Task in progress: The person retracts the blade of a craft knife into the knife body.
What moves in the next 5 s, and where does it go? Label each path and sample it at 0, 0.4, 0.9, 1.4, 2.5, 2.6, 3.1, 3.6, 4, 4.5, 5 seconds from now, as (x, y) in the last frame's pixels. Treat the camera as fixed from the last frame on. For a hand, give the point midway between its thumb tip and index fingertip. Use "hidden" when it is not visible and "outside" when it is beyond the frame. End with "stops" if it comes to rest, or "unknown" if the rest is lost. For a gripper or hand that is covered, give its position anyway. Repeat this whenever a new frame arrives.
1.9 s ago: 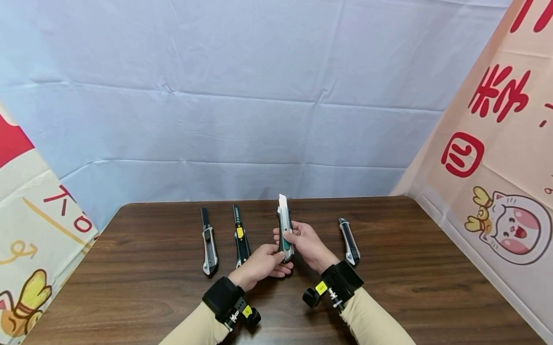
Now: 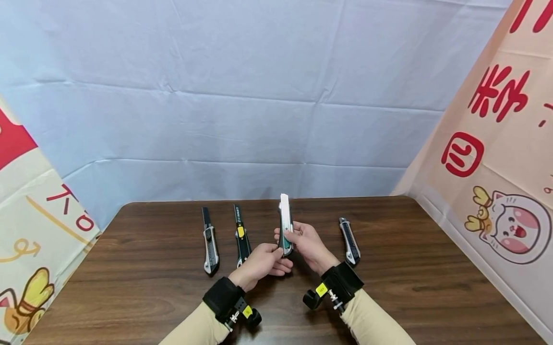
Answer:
silver craft knife with teal slider: (286, 226) (286, 227) (285, 226) (285, 227) (292, 226) (294, 227) (316, 230) (332, 236) (328, 240) stops
left hand: (292, 252) (292, 252) (291, 252) (291, 253) (298, 251) (300, 250) (322, 254) (332, 254) (327, 255) (322, 253) (319, 253)
right hand: (289, 227) (289, 228) (289, 229) (288, 229) (298, 229) (301, 229) (321, 233) (337, 238) (335, 243) stops

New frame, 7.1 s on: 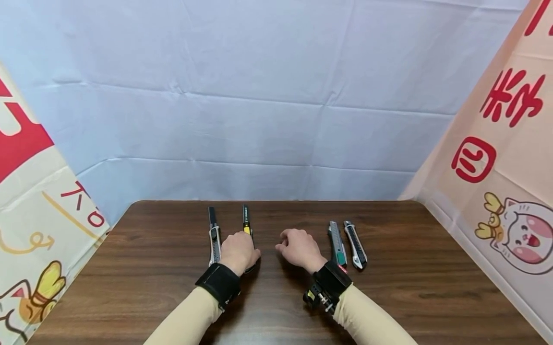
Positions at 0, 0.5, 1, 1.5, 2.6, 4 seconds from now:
black craft knife with yellow slider: (248, 242) (250, 238) (261, 236) (279, 239) (290, 245) (290, 244)
left hand: (259, 248) (257, 241) (268, 243) (285, 246) (292, 244) (297, 256)
right hand: (285, 242) (285, 241) (286, 237) (290, 231) (293, 229) (291, 221)

